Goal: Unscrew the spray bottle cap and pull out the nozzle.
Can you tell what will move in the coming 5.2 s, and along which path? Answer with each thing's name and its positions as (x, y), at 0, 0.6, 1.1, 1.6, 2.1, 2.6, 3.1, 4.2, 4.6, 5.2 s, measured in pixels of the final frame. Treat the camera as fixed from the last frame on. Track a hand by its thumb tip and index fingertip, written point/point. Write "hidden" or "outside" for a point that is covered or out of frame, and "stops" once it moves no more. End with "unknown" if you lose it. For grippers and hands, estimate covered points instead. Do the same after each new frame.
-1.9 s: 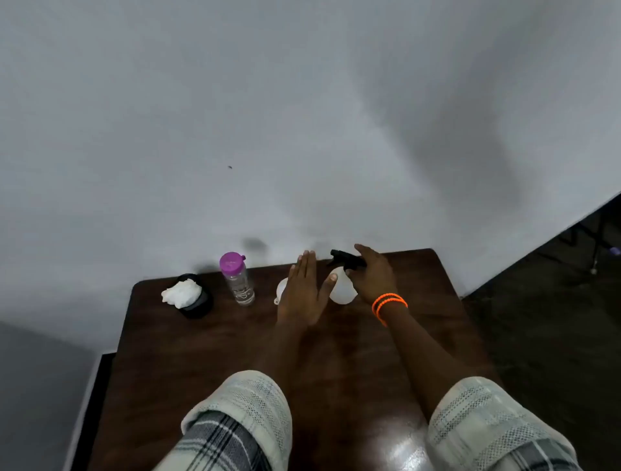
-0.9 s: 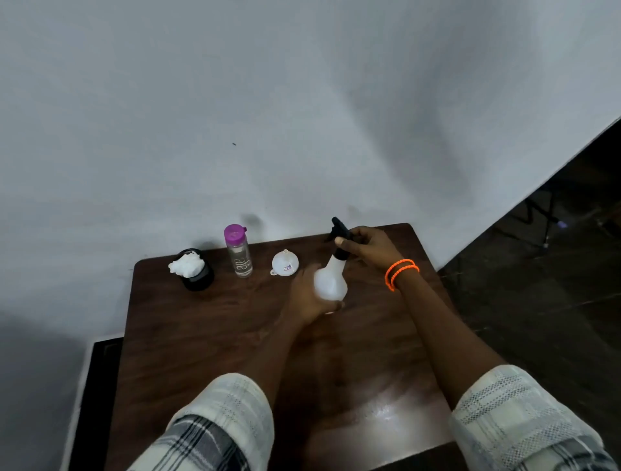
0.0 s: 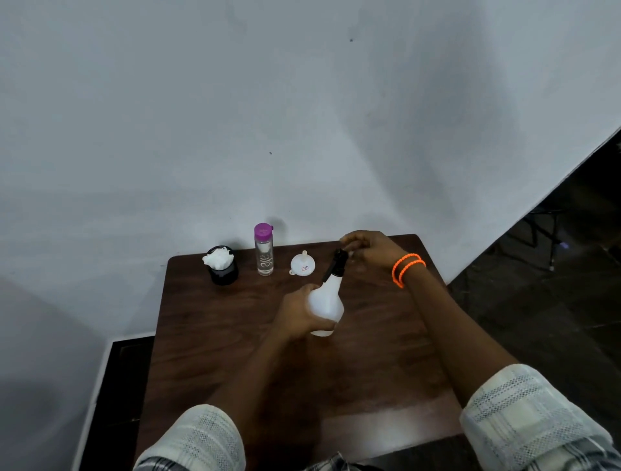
white spray bottle body: (326, 306) (316, 310) (317, 315) (318, 316) (312, 315) (311, 316) (312, 311) (309, 314) (302, 324) (293, 325)
black spray nozzle with dip tube: (340, 260) (343, 267) (341, 275) (331, 261) (337, 274) (340, 266) (336, 260) (368, 237) (377, 239) (375, 260)
left hand: (335, 326)/(321, 292) (322, 336)/(315, 299) (327, 340)/(314, 301) (330, 340)/(313, 299) (325, 339)/(311, 300) (325, 338)/(309, 300) (325, 334)/(310, 298) (317, 341)/(306, 293) (306, 352)/(300, 309) (300, 352)/(284, 304)
right hand: (352, 256)/(344, 250) (363, 273)/(342, 261) (326, 254)/(351, 269) (348, 270)/(332, 257) (345, 255)/(335, 270) (349, 273)/(336, 259) (327, 265)/(338, 253) (346, 244)/(369, 234) (356, 246)/(377, 240) (363, 258)/(379, 259)

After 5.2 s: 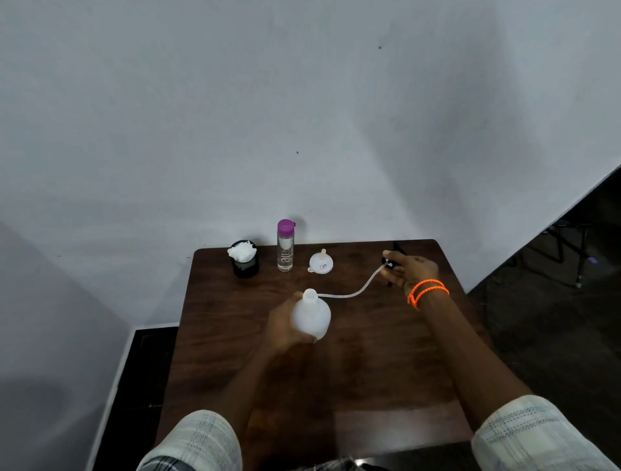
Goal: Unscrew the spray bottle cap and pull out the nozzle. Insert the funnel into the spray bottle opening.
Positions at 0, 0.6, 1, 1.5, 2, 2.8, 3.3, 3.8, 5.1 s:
white spray bottle body: (311, 317) (311, 314) (315, 314) (316, 313) (319, 311) (323, 322) stops
black spray nozzle with dip tube: (394, 258) (398, 266) (404, 268) (412, 279) (383, 294) (349, 311) (350, 312) stops
white plastic funnel: (321, 262) (321, 262) (321, 262) (321, 262) (321, 262) (321, 262) (321, 262) (321, 261) (336, 261)
left hand: (317, 342)/(303, 297) (317, 339)/(303, 294) (320, 339)/(308, 294) (322, 335)/(308, 298) (326, 331)/(314, 297) (334, 343)/(311, 305) (293, 322)/(295, 301) (319, 270)/(309, 261) (321, 252)/(319, 239)
right hand: (383, 255)/(399, 257) (388, 259)/(400, 261) (394, 261)/(401, 266) (406, 273)/(407, 274) (376, 297)/(379, 283) (339, 316)/(351, 309) (348, 295)/(355, 301) (334, 263)/(333, 261) (350, 252)/(346, 259)

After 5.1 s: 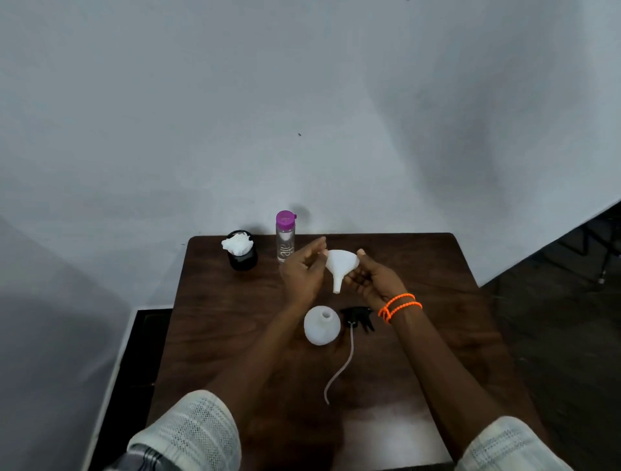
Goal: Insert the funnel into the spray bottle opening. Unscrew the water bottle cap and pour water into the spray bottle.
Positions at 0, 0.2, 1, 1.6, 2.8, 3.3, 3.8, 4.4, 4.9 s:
white plastic funnel: (340, 264) (336, 279) (328, 299) (328, 305) stops
clear water bottle: (285, 243) (285, 243) (285, 243) (285, 243) (287, 239) (299, 241) (333, 213) (350, 232) (356, 247)
purple bottle cap: (285, 219) (285, 219) (285, 219) (285, 219) (286, 219) (292, 207) (323, 161) (355, 165) (347, 183)
left hand: (323, 254)/(321, 239) (316, 263)/(301, 242) (305, 300)/(295, 286) (306, 306)/(297, 291) (298, 236)/(285, 221) (306, 219)/(295, 218) (329, 175)/(327, 176) (354, 171)/(344, 161) (372, 183)/(335, 174)
right hand: (356, 253)/(351, 261) (353, 268)/(350, 269) (342, 309)/(346, 296) (342, 317)/(346, 305) (298, 246)/(293, 237) (298, 243)/(300, 232) (323, 220)/(327, 203) (344, 235)/(340, 217) (344, 250)/(350, 234)

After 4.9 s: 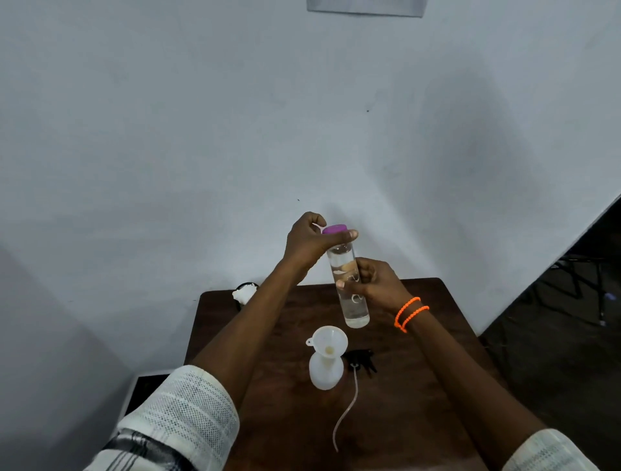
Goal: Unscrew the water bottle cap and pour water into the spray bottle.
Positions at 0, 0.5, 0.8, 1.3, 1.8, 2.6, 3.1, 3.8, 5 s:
clear water bottle: (348, 284) (350, 287) (349, 287) (347, 283) (346, 281) (349, 280) (350, 284) (362, 291) (367, 345)
purple bottle cap: (336, 231) (341, 236) (342, 238) (339, 234) (336, 235) (338, 234) (349, 240) (334, 253) hidden
left hand: (353, 230)/(327, 226) (351, 247)/(338, 215) (340, 244)/(341, 216) (345, 240)/(336, 209) (349, 236)/(342, 217) (352, 245)/(343, 220) (352, 253)/(358, 227) (344, 234)/(339, 243) (312, 342)/(308, 353)
right hand: (338, 284)/(342, 273) (344, 290)/(345, 275) (342, 290)/(344, 274) (341, 287)/(342, 272) (338, 287)/(340, 272) (343, 287)/(345, 271) (344, 291)/(346, 272) (354, 306)/(358, 281) (371, 366)/(363, 334)

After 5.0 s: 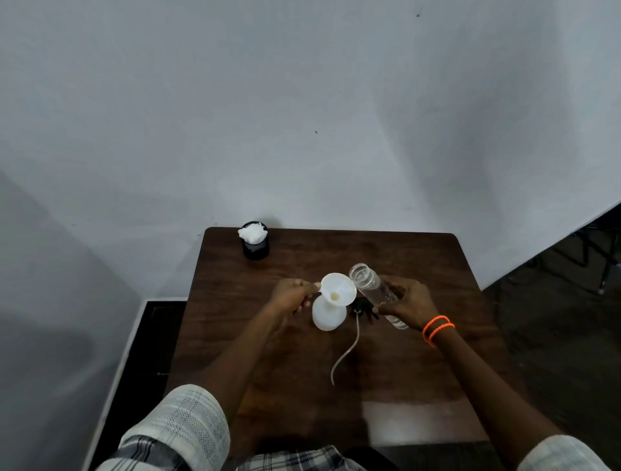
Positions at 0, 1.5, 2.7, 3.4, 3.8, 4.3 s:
clear water bottle: (378, 294) (386, 292) (389, 288) (390, 283) stops
right hand: (378, 314)/(373, 283) (392, 308)/(383, 281) (393, 300)/(384, 279) (393, 295)/(385, 273) (392, 296)/(387, 269) (392, 296)/(387, 268)

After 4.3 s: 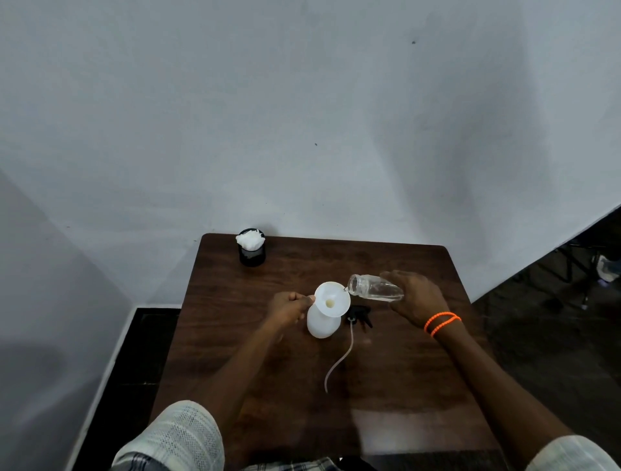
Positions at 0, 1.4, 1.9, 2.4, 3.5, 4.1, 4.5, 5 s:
clear water bottle: (385, 289) (388, 284) (390, 284) (392, 282) (397, 279) stops
right hand: (387, 303)/(382, 276) (394, 300)/(383, 271) (394, 298)/(384, 268) (397, 295)/(386, 267) (403, 297)/(393, 267) (405, 297)/(392, 270) stops

